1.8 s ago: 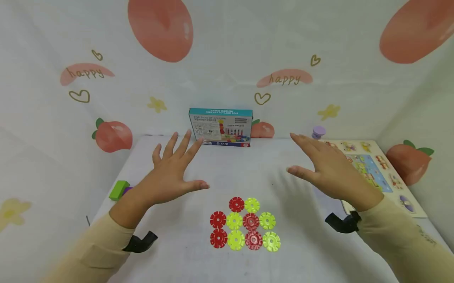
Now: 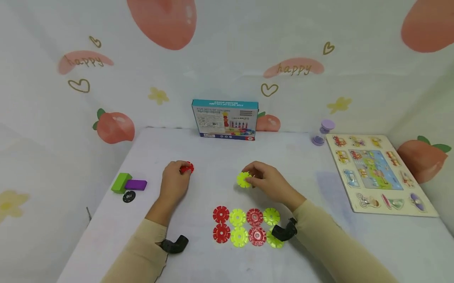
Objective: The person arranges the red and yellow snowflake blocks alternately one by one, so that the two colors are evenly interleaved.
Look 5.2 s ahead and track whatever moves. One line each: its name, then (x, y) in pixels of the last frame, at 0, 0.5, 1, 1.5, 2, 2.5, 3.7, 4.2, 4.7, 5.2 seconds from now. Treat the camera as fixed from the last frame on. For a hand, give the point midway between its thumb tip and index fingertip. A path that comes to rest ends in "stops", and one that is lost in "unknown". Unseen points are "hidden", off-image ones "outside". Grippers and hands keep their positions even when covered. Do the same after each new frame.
yellow snowflake block: (245, 180) (223, 173) (209, 168) (201, 168) stops
red snowflake block: (255, 217) (255, 217) (255, 217) (255, 217) (255, 217) (255, 217) (257, 211) (238, 175) (231, 173) (214, 167)
left hand: (188, 170) (183, 173) (190, 174) (190, 175) (189, 175) (201, 180) unknown
right hand: (242, 177) (225, 178) (208, 182) (200, 182) (198, 179) (232, 169) (259, 209) (239, 175) (229, 186) (210, 182)

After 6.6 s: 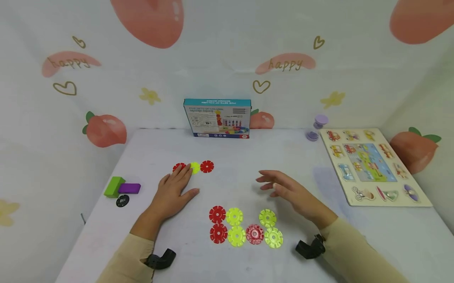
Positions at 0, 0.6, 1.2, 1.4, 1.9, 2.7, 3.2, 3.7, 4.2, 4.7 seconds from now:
yellow snowflake block: (267, 218) (267, 218) (266, 204) (254, 186) (235, 168) (221, 164) stops
right hand: (263, 179) (267, 215) (265, 201) (254, 184) (235, 168) (217, 180) (215, 180) (230, 173) (258, 223) (255, 235)

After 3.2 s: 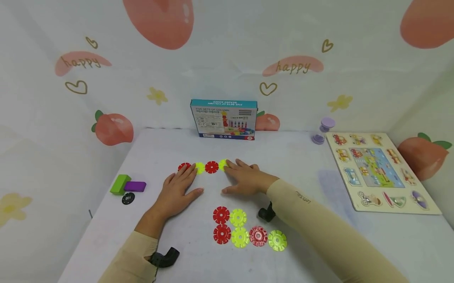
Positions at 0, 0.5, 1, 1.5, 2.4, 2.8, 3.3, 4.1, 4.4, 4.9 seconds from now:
red snowflake block: (258, 237) (258, 237) (258, 237) (259, 238) (249, 168) (247, 167) (239, 162) stops
right hand: (220, 180) (235, 173) (262, 224) (259, 236) (252, 167) (244, 183) (236, 178) (234, 172) (254, 167) (290, 220)

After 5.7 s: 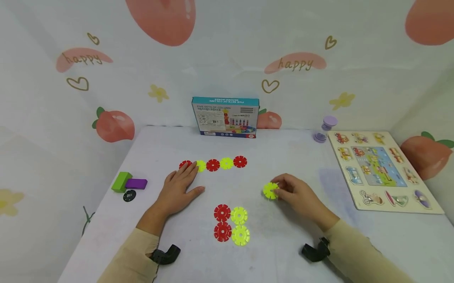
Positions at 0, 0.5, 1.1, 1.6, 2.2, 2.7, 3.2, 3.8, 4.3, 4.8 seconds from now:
yellow snowflake block: (271, 191) (258, 161) (254, 160) stops
red snowflake block: (222, 213) (222, 213) (222, 213) (222, 213) (222, 213) (222, 213) (222, 213) (226, 201) (270, 161) (269, 157)
right hand: (271, 188) (259, 160) (251, 173) (250, 173) (249, 174) (245, 167) (217, 204) (220, 200) (268, 156) (265, 166)

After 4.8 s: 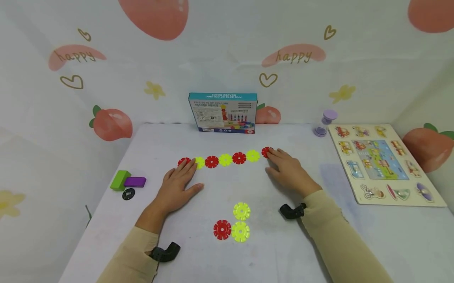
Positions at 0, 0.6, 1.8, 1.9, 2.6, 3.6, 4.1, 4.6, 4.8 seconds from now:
yellow snowflake block: (242, 211) (242, 211) (242, 211) (242, 211) (242, 211) (242, 214) (251, 199) (286, 156) (285, 157)
right hand: (265, 162) (259, 165) (260, 168) (260, 168) (259, 160) (241, 213) (253, 194) (291, 153) (286, 160)

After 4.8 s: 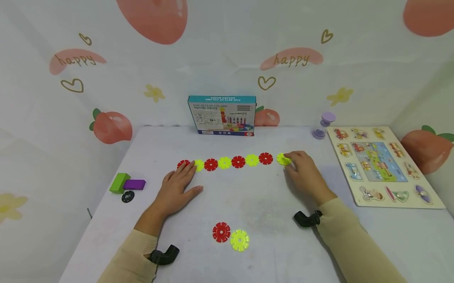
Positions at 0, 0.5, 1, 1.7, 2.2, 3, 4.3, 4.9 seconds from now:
red snowflake block: (221, 232) (221, 232) (221, 232) (221, 232) (221, 232) (224, 232) (297, 158) (294, 156)
right hand: (285, 162) (277, 169) (273, 169) (273, 172) (270, 159) (217, 234) (301, 157) (289, 165)

